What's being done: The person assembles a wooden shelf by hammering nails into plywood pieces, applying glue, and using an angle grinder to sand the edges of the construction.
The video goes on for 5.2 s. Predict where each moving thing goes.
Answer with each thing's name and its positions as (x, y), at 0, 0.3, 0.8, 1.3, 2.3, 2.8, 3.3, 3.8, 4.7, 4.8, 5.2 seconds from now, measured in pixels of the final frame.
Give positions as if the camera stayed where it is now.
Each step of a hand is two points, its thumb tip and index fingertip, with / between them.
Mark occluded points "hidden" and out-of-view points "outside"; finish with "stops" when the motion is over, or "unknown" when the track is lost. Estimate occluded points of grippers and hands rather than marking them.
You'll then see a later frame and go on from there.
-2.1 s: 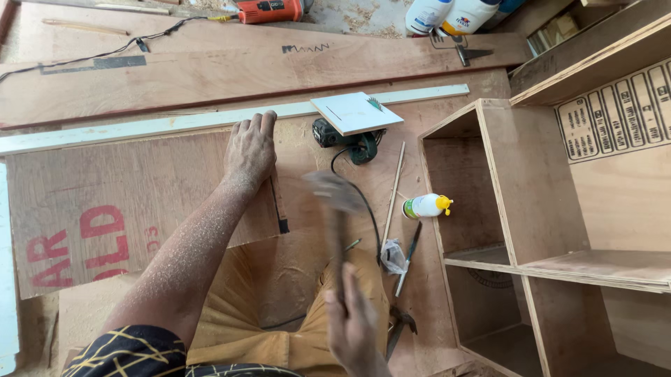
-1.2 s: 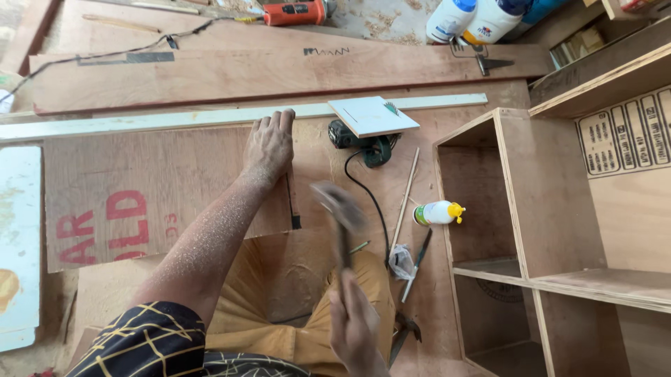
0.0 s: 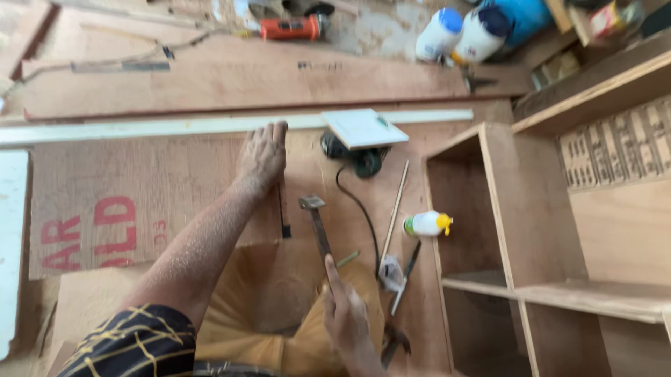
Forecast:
wooden-handled hammer: (322, 239) (307, 251) (326, 250) (329, 235) (335, 200) (335, 200) (328, 237) (328, 242) (326, 254) stops
left hand: (273, 142)/(282, 128) (275, 143)/(280, 130) (262, 136)/(268, 121) (260, 137)/(259, 126) (254, 139)/(256, 120) (272, 136)/(261, 114) (266, 142)/(263, 143) (274, 145)/(264, 148) (31, 264)/(32, 248) (40, 316)/(46, 314) (122, 344)/(127, 337)
right hand: (326, 288)/(332, 256) (319, 301)/(319, 268) (336, 273)/(333, 258) (275, 133)/(275, 132) (276, 138)/(270, 138) (292, 227)/(299, 202) (316, 265)/(327, 242) (316, 270)/(327, 246) (341, 276)/(343, 262) (337, 298)/(326, 284) (350, 221)/(343, 212)

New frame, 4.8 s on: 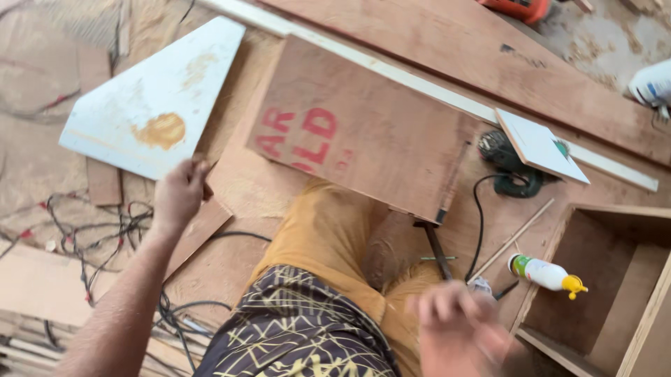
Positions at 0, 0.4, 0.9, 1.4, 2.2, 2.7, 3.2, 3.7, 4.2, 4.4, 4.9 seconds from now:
wooden-handled hammer: (437, 251) (437, 251) (437, 251) (437, 251) (437, 251) (437, 251) (461, 262) (487, 278) (487, 278) (487, 278) (468, 248)
small open cardboard nail box: hidden hidden hidden (406, 323) (470, 237) (434, 220) (462, 227) (476, 226) stops
left hand: (207, 164)/(208, 163) (229, 214)/(233, 210) (299, 262)/(320, 250) (459, 298)/(466, 298) (446, 252)/(455, 253) (423, 226)/(421, 223) (444, 233)/(454, 231) (502, 257)/(520, 247) (489, 228)/(492, 223) (480, 229)/(490, 226) (477, 195)/(487, 197)
right hand: (466, 315)/(462, 296) (503, 251)/(494, 236) (533, 319)/(540, 307) (394, 335)/(432, 327) (455, 257)/(491, 225) (463, 263)/(477, 255) (442, 275)/(451, 269) (493, 248)/(503, 238) (480, 242)/(489, 232) (477, 247)/(484, 236) (440, 251)/(454, 238)

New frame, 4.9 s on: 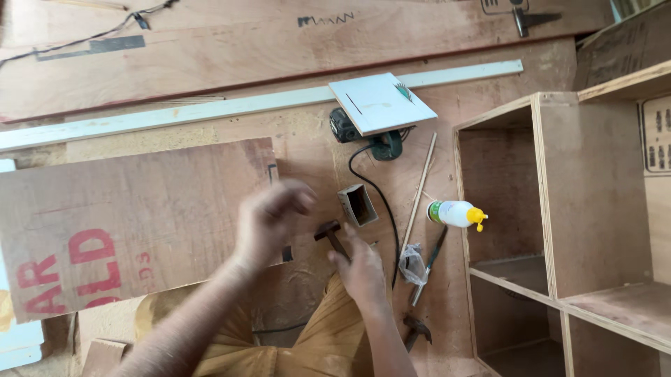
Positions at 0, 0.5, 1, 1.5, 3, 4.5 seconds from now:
wooden-handled hammer: (339, 247) (345, 249) (325, 199) (295, 191) (268, 190) (324, 203)
left hand: (300, 202)/(309, 199) (263, 156)/(270, 144) (263, 158)/(269, 129) (262, 156)/(268, 125) (266, 160)/(266, 131) (246, 143)/(263, 123)
right hand: (330, 256)/(341, 233) (351, 287)/(364, 264) (335, 255)/(349, 220) (315, 251)/(324, 207) (311, 255)/(327, 214) (315, 241)/(325, 202)

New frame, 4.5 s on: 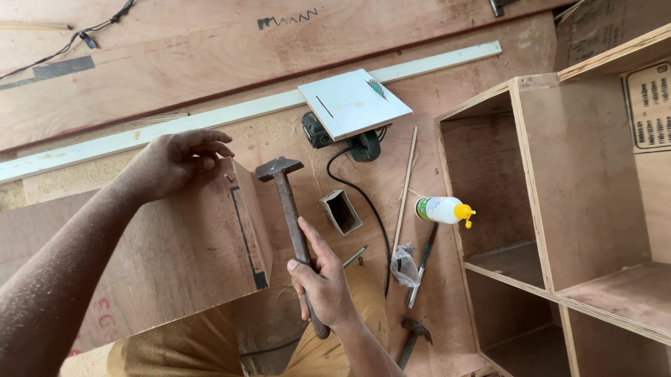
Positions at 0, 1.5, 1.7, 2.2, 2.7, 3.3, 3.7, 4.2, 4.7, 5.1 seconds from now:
wooden-handled hammer: (294, 225) (292, 234) (275, 225) (264, 217) (280, 191) (274, 216) (254, 219) (272, 204) (259, 207) (264, 220)
left hand: (210, 162)/(226, 139) (240, 161)/(248, 161) (241, 158)/(250, 160) (243, 158)/(252, 159) (243, 159)/(253, 161) (243, 157)/(254, 158) (242, 157)/(253, 160) (242, 153)/(254, 157) (243, 152)/(252, 148) (196, 137)/(198, 123)
right hand: (293, 262)/(302, 218) (297, 290)/(306, 238) (285, 288)/(289, 239) (270, 289)/(279, 249) (293, 281)/(319, 245) (286, 272)/(280, 224) (270, 279)/(260, 234) (293, 267)/(287, 219) (280, 277)/(271, 245) (277, 274)/(269, 241)

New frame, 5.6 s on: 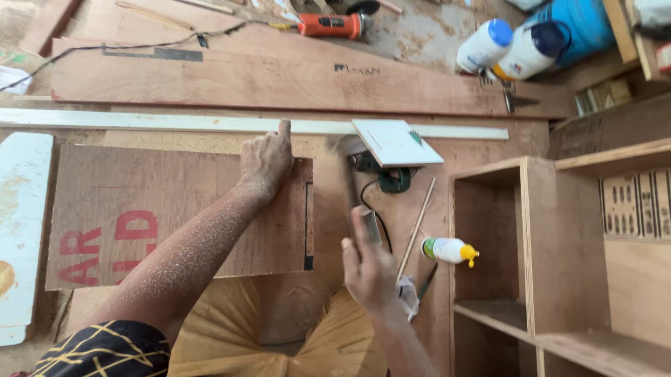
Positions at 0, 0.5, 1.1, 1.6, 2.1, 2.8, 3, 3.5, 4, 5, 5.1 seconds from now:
wooden-handled hammer: (353, 194) (370, 195) (457, 271) (454, 289) (342, 269) (330, 265) (328, 266) (321, 278) (330, 320) (331, 313) (331, 319)
left hand: (276, 136)/(278, 129) (277, 134)/(278, 127) (276, 134)/(279, 130) (277, 144)/(279, 141) (302, 179)/(312, 156) (345, 225)/(340, 223) (351, 224)/(346, 224) (348, 233)/(345, 232) (348, 243)/(347, 238) (373, 249)/(375, 247) (367, 245)/(367, 247)
right hand: (348, 245)/(361, 213) (356, 245)/(371, 217) (353, 255)/(359, 255) (375, 278)/(421, 295) (328, 292)/(346, 267) (335, 294)/(322, 288) (332, 310)/(330, 306) (303, 311)/(297, 301) (325, 303)/(327, 281) (325, 300)/(326, 287) (325, 306)/(327, 284)

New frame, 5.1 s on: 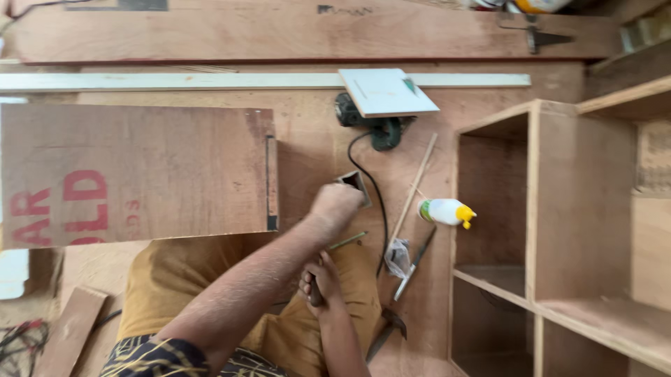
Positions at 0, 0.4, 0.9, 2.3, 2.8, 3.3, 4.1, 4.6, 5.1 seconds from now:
wooden-handled hammer: (313, 279) (306, 265) (325, 260) (302, 227) (290, 223) (301, 217) (420, 340) (398, 308) (308, 242)
left hand: (350, 204)/(351, 207) (316, 190)/(340, 175) (256, 168)/(260, 160) (268, 184)/(269, 176) (230, 169)/(237, 130) (227, 170)/(239, 127) (238, 167)/(240, 126) (236, 167)/(237, 128) (234, 161)/(234, 123)
right hand: (306, 265)/(311, 245) (296, 268)/(303, 251) (306, 287)/(335, 257) (306, 264)/(324, 242) (294, 267)/(310, 243) (312, 256)/(325, 240) (326, 303)/(343, 283) (322, 279)/(339, 259) (306, 268)/(323, 251)

